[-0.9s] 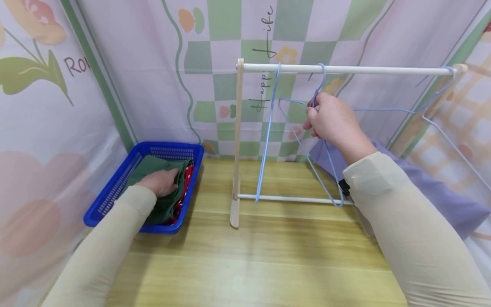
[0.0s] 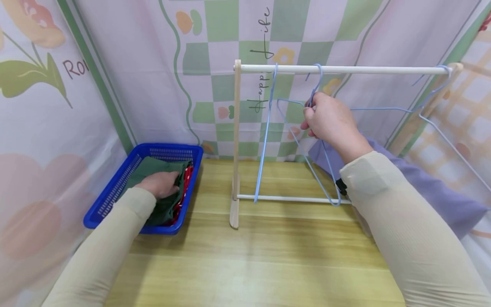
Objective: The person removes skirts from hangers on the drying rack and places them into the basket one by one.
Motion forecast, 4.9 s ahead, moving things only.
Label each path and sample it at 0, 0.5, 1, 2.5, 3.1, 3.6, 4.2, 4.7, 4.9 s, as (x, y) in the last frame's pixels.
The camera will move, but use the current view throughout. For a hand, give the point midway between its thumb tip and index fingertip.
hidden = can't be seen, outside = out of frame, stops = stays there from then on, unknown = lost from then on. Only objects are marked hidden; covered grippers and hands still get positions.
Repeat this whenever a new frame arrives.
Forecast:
dark green skirt: (160, 196) (162, 196) (149, 192) stops
left hand: (189, 180) (191, 178) (199, 164) (246, 116) (254, 119) (254, 122) stops

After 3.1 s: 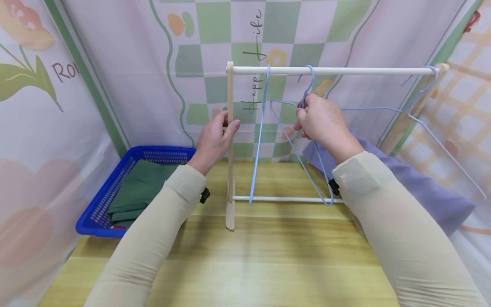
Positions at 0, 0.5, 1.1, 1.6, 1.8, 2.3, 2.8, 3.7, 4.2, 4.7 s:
purple skirt: (414, 188) (414, 188) (414, 188) (414, 188) (414, 188) (414, 188) (414, 188) (373, 180) stops
right hand: (310, 112) (309, 111) (309, 111) (306, 111) (305, 112) (304, 113) (327, 102) (413, 98) (423, 119) (420, 114)

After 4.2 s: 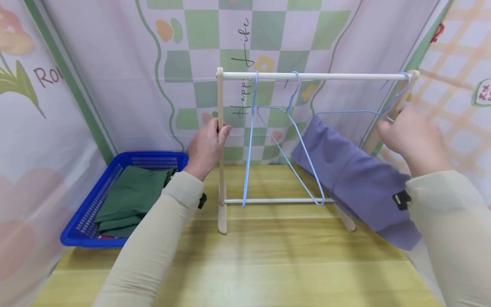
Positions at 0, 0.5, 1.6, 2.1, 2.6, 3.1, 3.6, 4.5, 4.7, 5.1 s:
purple skirt: (358, 179) (358, 179) (356, 181) (348, 181) (341, 180) (334, 179) (328, 180) (320, 185) (320, 185) (316, 186)
light blue wire hanger: (381, 124) (382, 123) (376, 125) (369, 125) (362, 126) (356, 126) (348, 127) (337, 129) (335, 129) (330, 129)
right hand: (400, 121) (397, 116) (390, 126) unknown

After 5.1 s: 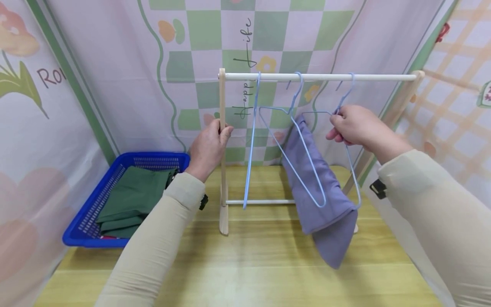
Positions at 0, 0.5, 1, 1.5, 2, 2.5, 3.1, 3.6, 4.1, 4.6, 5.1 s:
purple skirt: (319, 188) (314, 188) (308, 188) (303, 188) (300, 188) (299, 188) (295, 188) (298, 188) (298, 188) (294, 189) (292, 189)
light blue wire hanger: (333, 130) (325, 130) (319, 131) (313, 131) (309, 131) (307, 131) (306, 131) (308, 131) (307, 131) (304, 131) (301, 131)
right hand: (341, 122) (334, 121) (327, 122) (320, 122) (316, 122) (315, 121) (314, 121) (316, 121) (316, 121) (312, 122) (308, 122)

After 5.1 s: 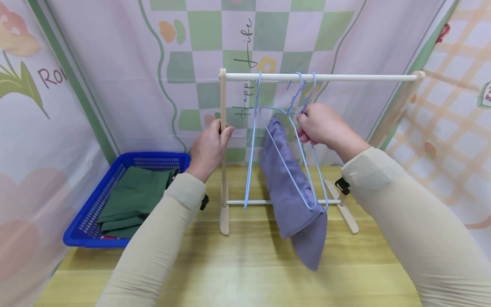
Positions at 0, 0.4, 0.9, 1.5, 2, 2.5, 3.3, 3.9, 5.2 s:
left hand: (240, 131) (240, 130) (240, 129) (230, 132) (243, 163) (264, 180) (274, 188) (279, 191) (266, 186)

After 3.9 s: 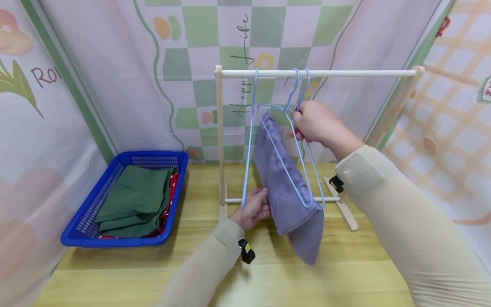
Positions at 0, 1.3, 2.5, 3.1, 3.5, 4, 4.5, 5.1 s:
purple skirt: (288, 184) (284, 185) (280, 186) (280, 185) (279, 186) stops
left hand: (278, 189) (264, 184) (259, 175) (260, 175) (257, 179) (256, 181) (251, 183) (247, 183)

